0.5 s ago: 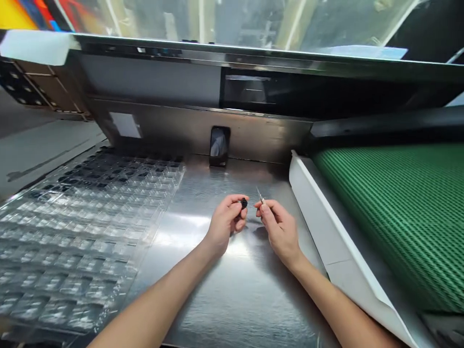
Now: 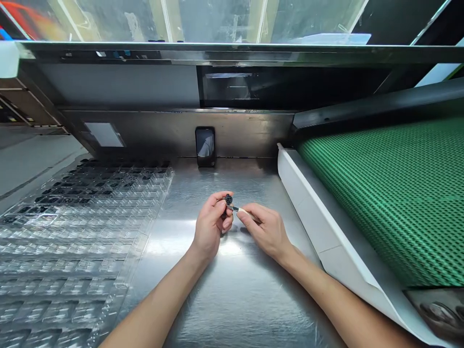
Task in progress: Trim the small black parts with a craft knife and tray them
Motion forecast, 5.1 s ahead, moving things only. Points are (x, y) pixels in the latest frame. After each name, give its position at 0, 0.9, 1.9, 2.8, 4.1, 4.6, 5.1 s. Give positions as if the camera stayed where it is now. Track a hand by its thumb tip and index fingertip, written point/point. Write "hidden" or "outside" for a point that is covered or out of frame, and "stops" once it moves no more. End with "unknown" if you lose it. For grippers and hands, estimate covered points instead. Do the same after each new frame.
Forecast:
craft knife: (243, 212) (243, 209) (255, 211) (241, 224) (258, 208) (246, 209) (246, 211)
small black plastic part: (228, 199) (230, 201) (241, 209) (225, 221) hidden hidden hidden
small black plastic part: hidden hidden hidden (225, 208) (241, 211) (232, 202) (232, 202)
left hand: (230, 199)/(229, 194) (231, 201)/(231, 195) (243, 209)/(245, 207) (222, 205)/(224, 205) (244, 210)/(245, 205) (233, 202)/(232, 197) (235, 203)/(232, 197)
right hand: (240, 212)/(239, 217) (241, 209)/(246, 218) (242, 211)/(244, 216) (237, 222)/(230, 215) (246, 205)/(250, 220) (244, 207)/(250, 221) (242, 207)/(256, 222)

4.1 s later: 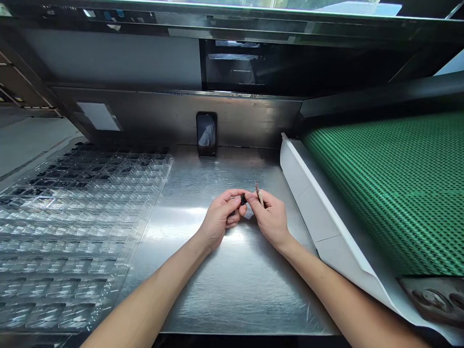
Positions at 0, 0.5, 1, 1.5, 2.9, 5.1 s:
craft knife: (260, 196) (247, 198) (247, 200) (246, 200) (262, 200) hidden
small black plastic part: (243, 199) (234, 190) (234, 190) (234, 190) (239, 198) hidden
left hand: (246, 197)/(246, 194) (235, 190)/(234, 185) (237, 191)/(234, 185) (236, 191)/(236, 186) (243, 193)/(241, 194) (29, 196)/(18, 195)

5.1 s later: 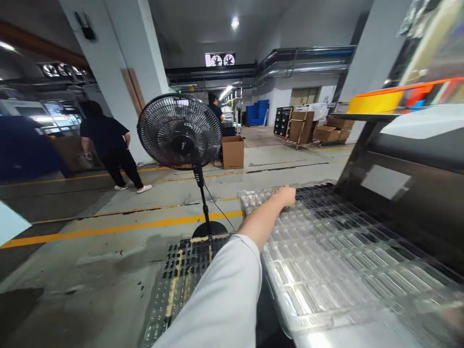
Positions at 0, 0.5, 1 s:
left hand: (299, 202)/(293, 197) (294, 201)/(296, 198) (405, 246)/(412, 253)

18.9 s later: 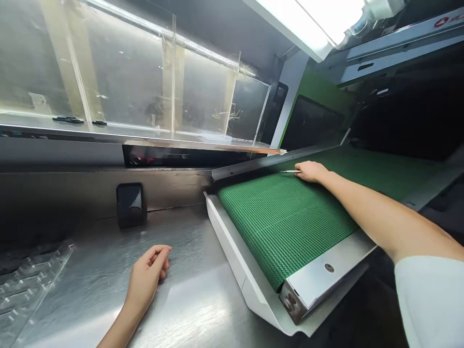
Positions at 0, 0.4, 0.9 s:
craft knife: (293, 172) (283, 167) (279, 169)
right hand: (295, 174)/(298, 174) (282, 171)/(286, 169) (284, 171)/(284, 172)

